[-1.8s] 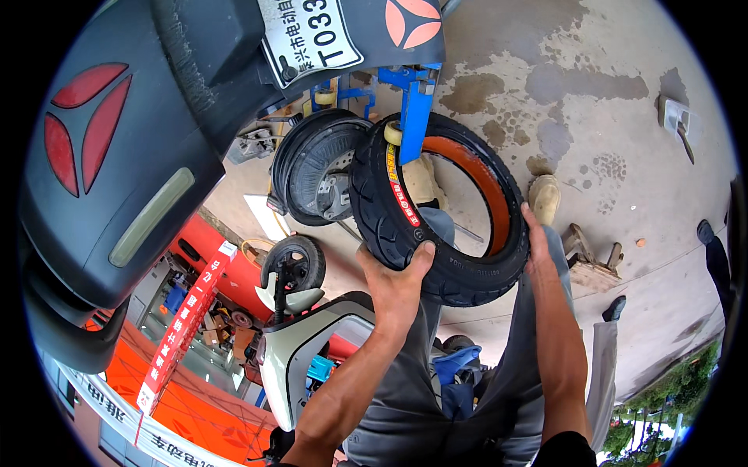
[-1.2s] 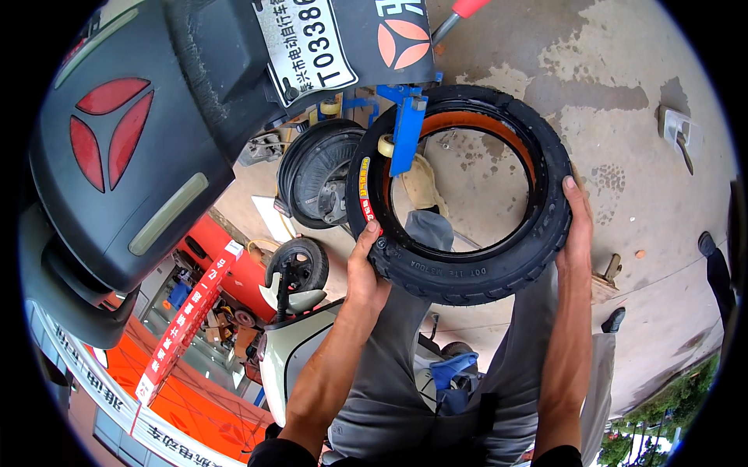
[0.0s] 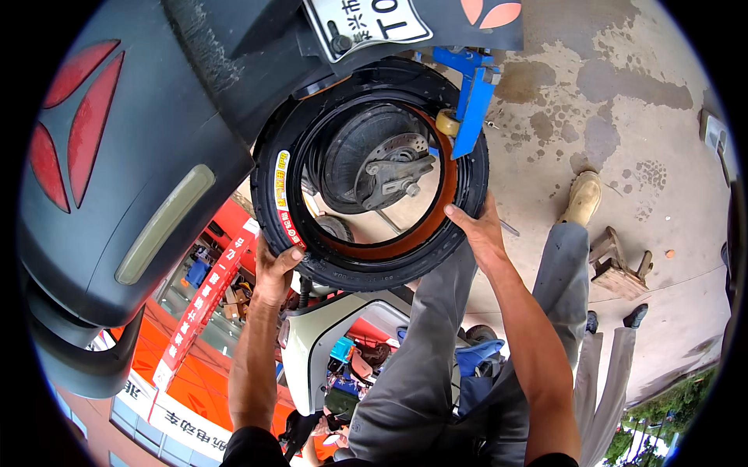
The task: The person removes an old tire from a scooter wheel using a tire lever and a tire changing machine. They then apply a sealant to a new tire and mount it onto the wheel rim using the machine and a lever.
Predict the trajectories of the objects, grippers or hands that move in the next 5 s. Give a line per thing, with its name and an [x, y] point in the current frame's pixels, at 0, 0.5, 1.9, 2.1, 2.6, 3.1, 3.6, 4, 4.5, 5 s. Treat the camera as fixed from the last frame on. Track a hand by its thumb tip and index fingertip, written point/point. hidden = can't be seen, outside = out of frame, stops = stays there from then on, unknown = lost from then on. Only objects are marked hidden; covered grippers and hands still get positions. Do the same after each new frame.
black tire with orange inner lining: [370, 175] [379, 163] [374, 160] [373, 156] [374, 157] [372, 153] [376, 155] [374, 158] [372, 171] [364, 185]
flat metal tire lever: hidden hidden hidden hidden hidden hidden hidden [484, 231] [478, 214] [487, 214]
left hand: [302, 250]/[288, 214] [319, 237]/[300, 203] [330, 183]/[273, 160] [331, 190]/[270, 169] [337, 189]/[276, 165] [339, 185]/[284, 161] [344, 180]/[285, 156] [332, 188]/[276, 183] [316, 183]/[289, 173] [336, 182]/[291, 167]
right hand: [450, 205]/[473, 182] [450, 190]/[476, 166] [441, 141]/[473, 115] [436, 135]/[462, 109] [434, 136]/[450, 111] [428, 132]/[443, 106] [430, 132]/[446, 108] [518, 226]/[528, 207] [482, 238]/[494, 236] [490, 243]/[495, 234]

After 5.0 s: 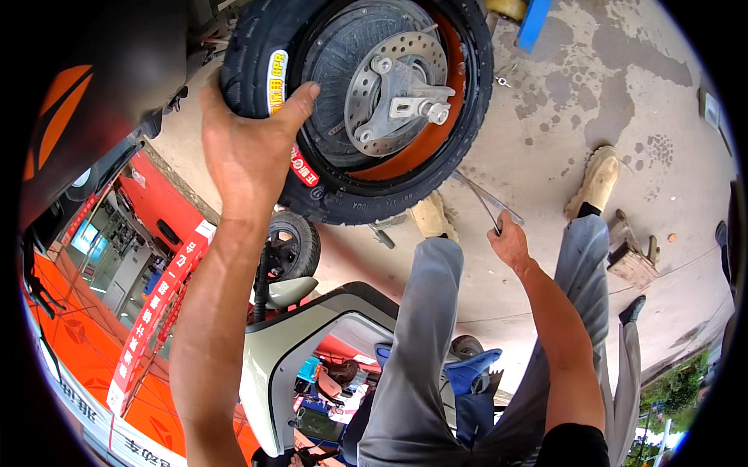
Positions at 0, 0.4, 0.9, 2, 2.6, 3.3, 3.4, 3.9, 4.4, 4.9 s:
black tire with orange inner lining: [356, 99] [366, 84] [353, 93] [358, 87] [367, 92] [362, 90] [359, 94] [367, 97] [370, 88] [381, 83]
flat metal tire lever: [489, 197] [499, 216] [424, 170] [441, 182] [454, 171] [436, 189] [440, 187] [445, 191] [436, 180] [436, 182]
left hand: [313, 86]/[244, 69] [322, 122]/[240, 110] [308, 87]/[249, 72] [304, 123]/[263, 92] [312, 139]/[263, 112] [311, 124]/[265, 95] [309, 129]/[263, 100] [315, 136]/[267, 98] [308, 124]/[264, 88] [311, 141]/[270, 106]
right hand: [493, 232]/[499, 221] [533, 255]/[531, 218] [449, 183]/[443, 168] [457, 209]/[464, 183] [473, 201]/[479, 185] [462, 222]/[469, 206] [465, 222]/[470, 205] [463, 219]/[467, 204] [451, 219]/[464, 208] [452, 221]/[458, 213]

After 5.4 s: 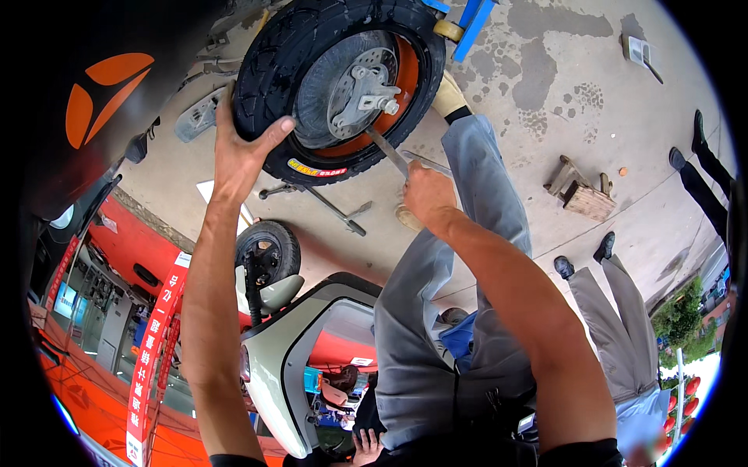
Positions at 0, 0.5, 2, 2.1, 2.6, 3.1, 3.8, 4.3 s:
black tire with orange inner lining: [339, 89] [340, 90] [350, 86] [343, 90] [342, 100] [333, 102] [331, 99] [312, 110]
flat metal tire lever: [393, 156] [401, 153] [392, 155] [380, 166] [356, 190] [352, 183] [350, 165] [367, 169]
left hand: [295, 118]/[241, 86] [308, 97]/[259, 72] [335, 59]/[268, 29] [341, 45]/[278, 10] [322, 76]/[251, 54] [310, 84]/[259, 65] [326, 64]/[272, 48] [290, 93]/[239, 79]
right hand: [413, 184]/[416, 178] [417, 180]/[423, 172] [416, 175]/[420, 167] [405, 190]/[413, 182] [373, 219]/[382, 219] [368, 207]/[377, 210] [359, 181]/[362, 186] [377, 207]/[382, 200]

